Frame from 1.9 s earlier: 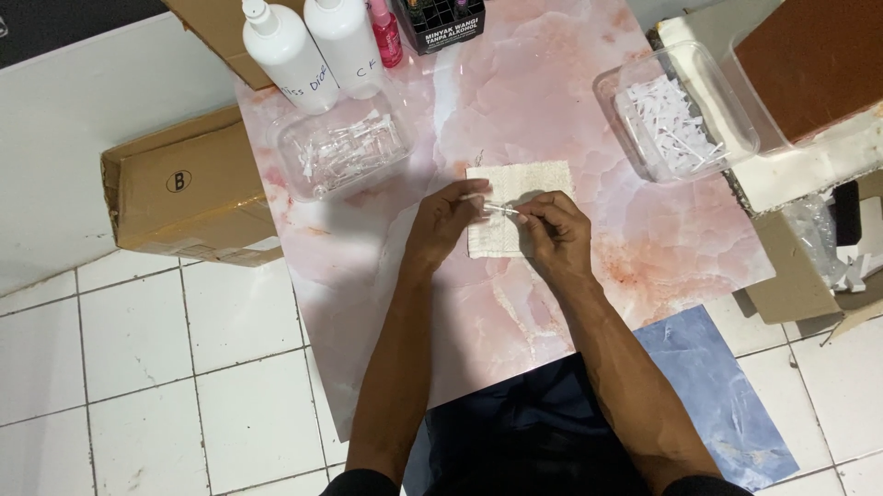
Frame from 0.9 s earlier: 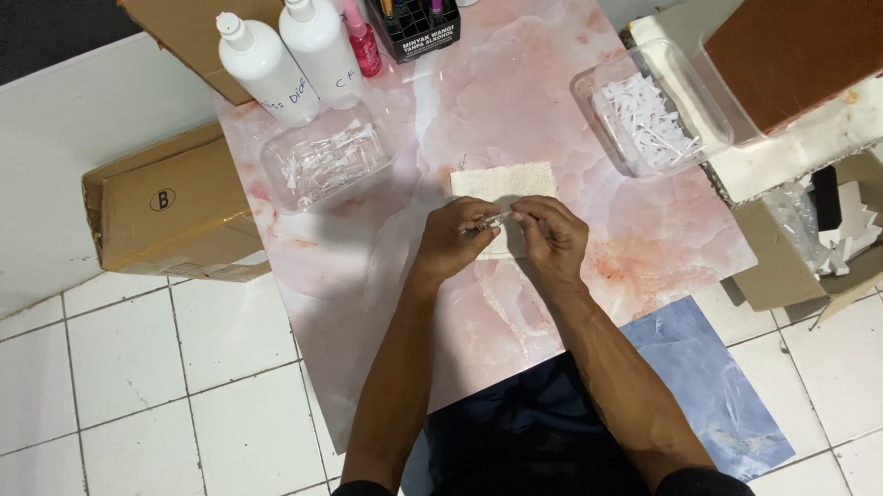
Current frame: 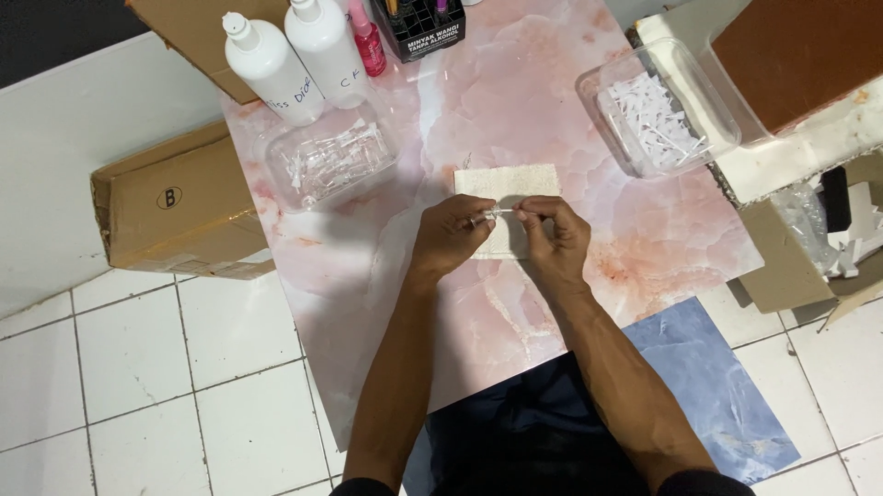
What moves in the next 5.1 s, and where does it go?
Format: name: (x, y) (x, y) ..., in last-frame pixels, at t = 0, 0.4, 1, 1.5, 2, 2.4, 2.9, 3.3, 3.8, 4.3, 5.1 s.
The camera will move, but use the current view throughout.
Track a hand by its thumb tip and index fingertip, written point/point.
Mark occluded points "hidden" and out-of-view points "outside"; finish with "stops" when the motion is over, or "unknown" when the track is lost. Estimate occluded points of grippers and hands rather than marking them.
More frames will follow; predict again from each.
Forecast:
cream cloth: (508, 203) (508, 203) (508, 203) (508, 203) (504, 214) (488, 211) (480, 208) (472, 214) (481, 210) (486, 217) (485, 205)
white cotton swab: (505, 211) (527, 205) (545, 188) (584, 188) stops
small clear glass vial: (481, 216) (488, 219) (484, 199) (489, 209) (489, 212) (482, 211) (477, 209) (466, 202) hidden hidden hidden
left hand: (490, 225)/(492, 201) (497, 230)/(496, 206) (490, 213)/(481, 185) (498, 217)/(492, 196) (499, 223)/(497, 194) (495, 219)/(492, 182) (486, 216)/(474, 171) (473, 204)/(467, 187) (475, 215)/(478, 202) (470, 207)/(477, 204) (481, 203)/(479, 191)
right hand: (515, 208)/(519, 209) (534, 194)/(537, 192) (545, 189)/(552, 189) (578, 205)/(580, 199) (534, 217)/(540, 214) (499, 206)/(491, 208) (482, 200)/(491, 186) (487, 214)/(484, 198) (490, 220)/(482, 206) (496, 210)/(485, 196) (490, 219)/(486, 206)

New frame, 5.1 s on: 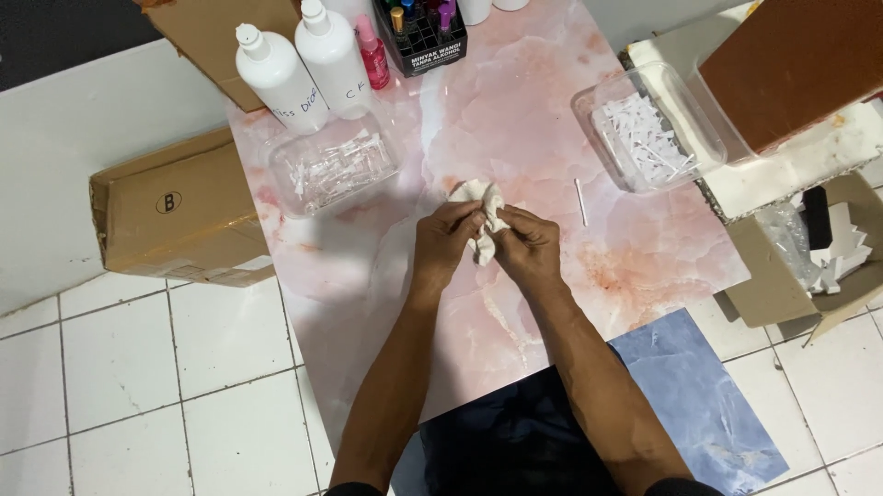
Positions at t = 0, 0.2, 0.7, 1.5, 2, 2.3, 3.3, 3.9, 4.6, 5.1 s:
small white plastic stopper: hidden hidden hidden hidden hidden hidden (671, 114) (629, 134) (540, 175) (496, 195)
left hand: (481, 214)/(478, 202) (480, 206)/(479, 203) (462, 200)/(462, 201) (496, 221)/(484, 202) (513, 206)/(512, 201) (623, 156)/(629, 146) (644, 153)/(638, 117) (617, 145)/(604, 170) (466, 190)/(477, 189) (501, 235)/(483, 198)
right hand: (489, 229)/(485, 216) (502, 223)/(494, 207) (486, 223)/(482, 218) (493, 220)/(489, 200) (596, 202)/(594, 196) (653, 134)/(648, 120) (668, 110)/(679, 99) (619, 142)/(637, 128) (544, 155)/(551, 139) (496, 197)/(500, 187)

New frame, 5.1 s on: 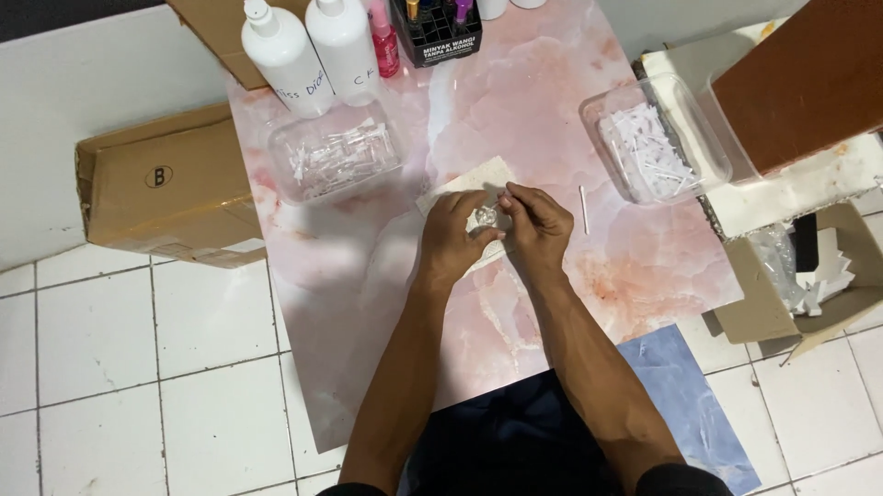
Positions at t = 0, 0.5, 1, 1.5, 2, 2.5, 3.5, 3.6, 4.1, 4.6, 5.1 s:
small clear glass vial: (484, 216) (481, 217) (478, 217) (475, 216) (476, 221) (473, 222) (476, 207) stops
small white plastic stopper: (502, 194) (487, 207) (481, 209) (479, 211) (478, 214) (478, 215) (479, 201) (470, 195) (464, 199) (464, 200) hidden
left hand: (502, 235)/(488, 196) (491, 227)/(485, 211) (488, 226)/(485, 207) (485, 224)/(479, 211) (486, 225)/(479, 215) (481, 228)/(480, 216) (485, 222)/(482, 196) (485, 215)/(476, 186) (480, 205)/(477, 186) (477, 209)/(480, 189) (473, 211)/(476, 196)
right hand: (502, 197)/(506, 186) (486, 209)/(483, 206) (485, 212)/(480, 211) (484, 214)/(483, 211) (483, 216)/(481, 213) (485, 212)/(483, 215) (496, 210)/(489, 196) (499, 208)/(494, 191) (494, 207)/(490, 193) stops

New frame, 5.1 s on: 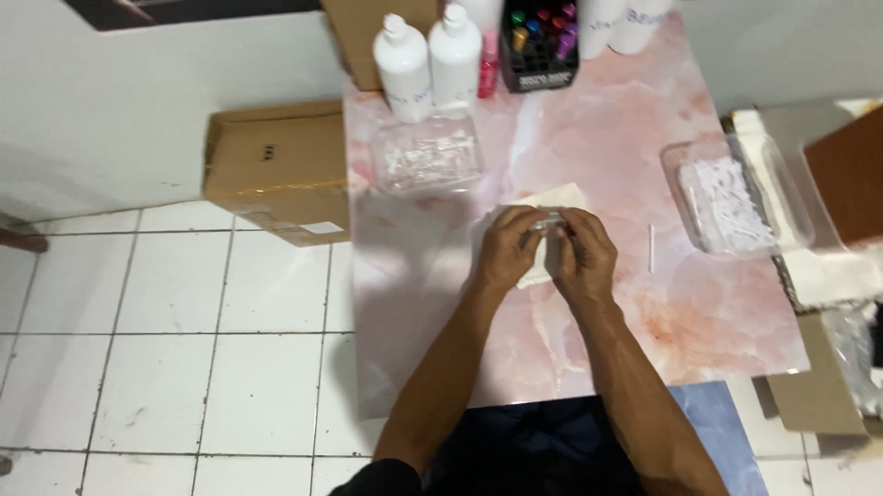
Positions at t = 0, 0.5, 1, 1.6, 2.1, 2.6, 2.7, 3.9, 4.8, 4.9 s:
small clear glass vial: (548, 222) (469, 179) (437, 175) hidden hidden hidden hidden hidden hidden hidden
left hand: (541, 229)/(548, 214) (462, 184)/(472, 176) (429, 171)/(432, 165) (501, 228)/(506, 232) (686, 296)/(691, 294) (824, 287)/(833, 283) (861, 274)/(872, 272) outside outside outside
right hand: (559, 227)/(557, 214) (488, 183)/(476, 167) (462, 179)/(440, 171) (502, 315)/(493, 324) unknown

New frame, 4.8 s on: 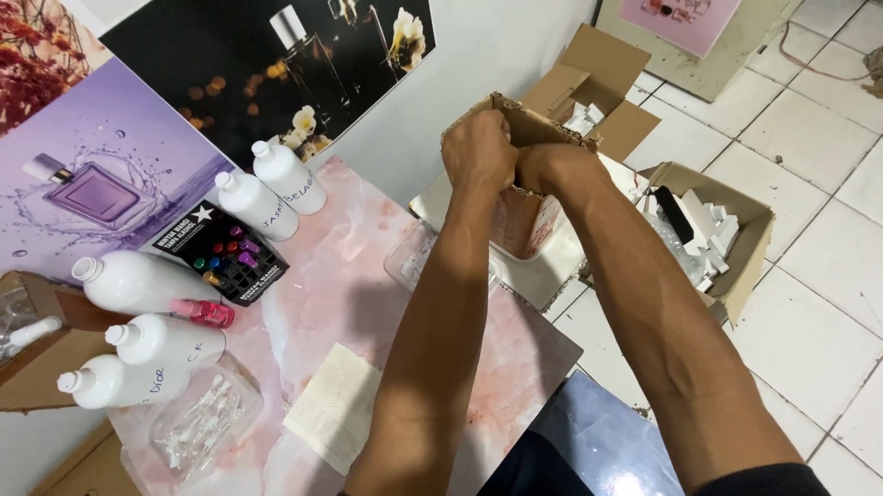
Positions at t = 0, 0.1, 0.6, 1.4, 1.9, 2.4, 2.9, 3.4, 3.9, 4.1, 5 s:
small clear glass vial: hidden hidden hidden (529, 111) (525, 111) (527, 125) (517, 120) (517, 119) (467, 160) (427, 214) (311, 412)
left hand: (502, 141)/(504, 139) (502, 138)/(504, 137) (510, 84)/(510, 133) (499, 104)/(513, 99) (536, 122)/(525, 98) (541, 137)/(529, 112) (524, 126)/(519, 101) (533, 124)/(519, 104) (465, 165)/(458, 140) (415, 218)/(411, 205) (317, 415)/(305, 409)
right hand: (524, 173)/(531, 177) (518, 176)/(525, 179) (515, 175)/(516, 176) (527, 132)/(518, 93) (519, 126)/(518, 99) (517, 137)/(522, 114) (511, 143)/(524, 102) (520, 129)/(526, 109) (479, 165)/(472, 140) (435, 213)/(423, 192) (321, 409)/(308, 402)

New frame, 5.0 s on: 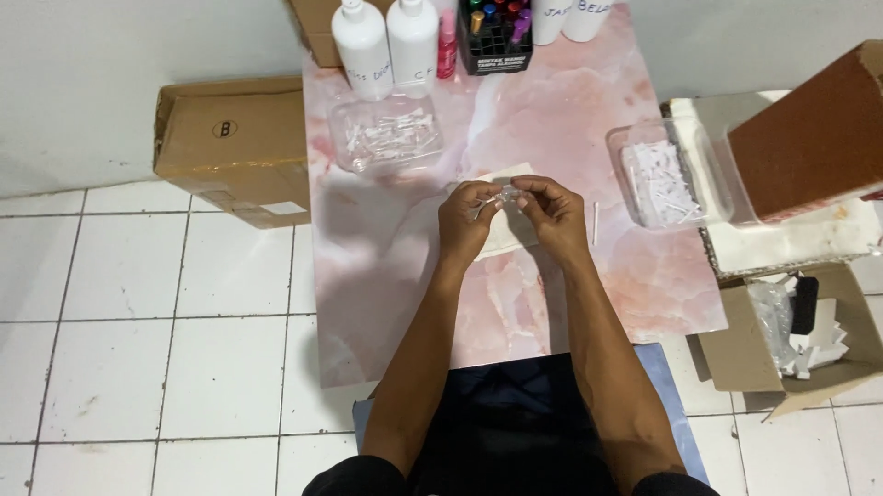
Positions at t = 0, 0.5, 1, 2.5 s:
small clear glass vial: (505, 196) (493, 210) (492, 210) (485, 210)
left hand: (501, 203)/(500, 190) (490, 216)/(490, 201) (494, 214)/(491, 201) (486, 219)/(490, 186)
right hand: (518, 199)/(516, 185) (494, 215)/(496, 208) (515, 212)/(501, 205) (525, 205)/(522, 204)

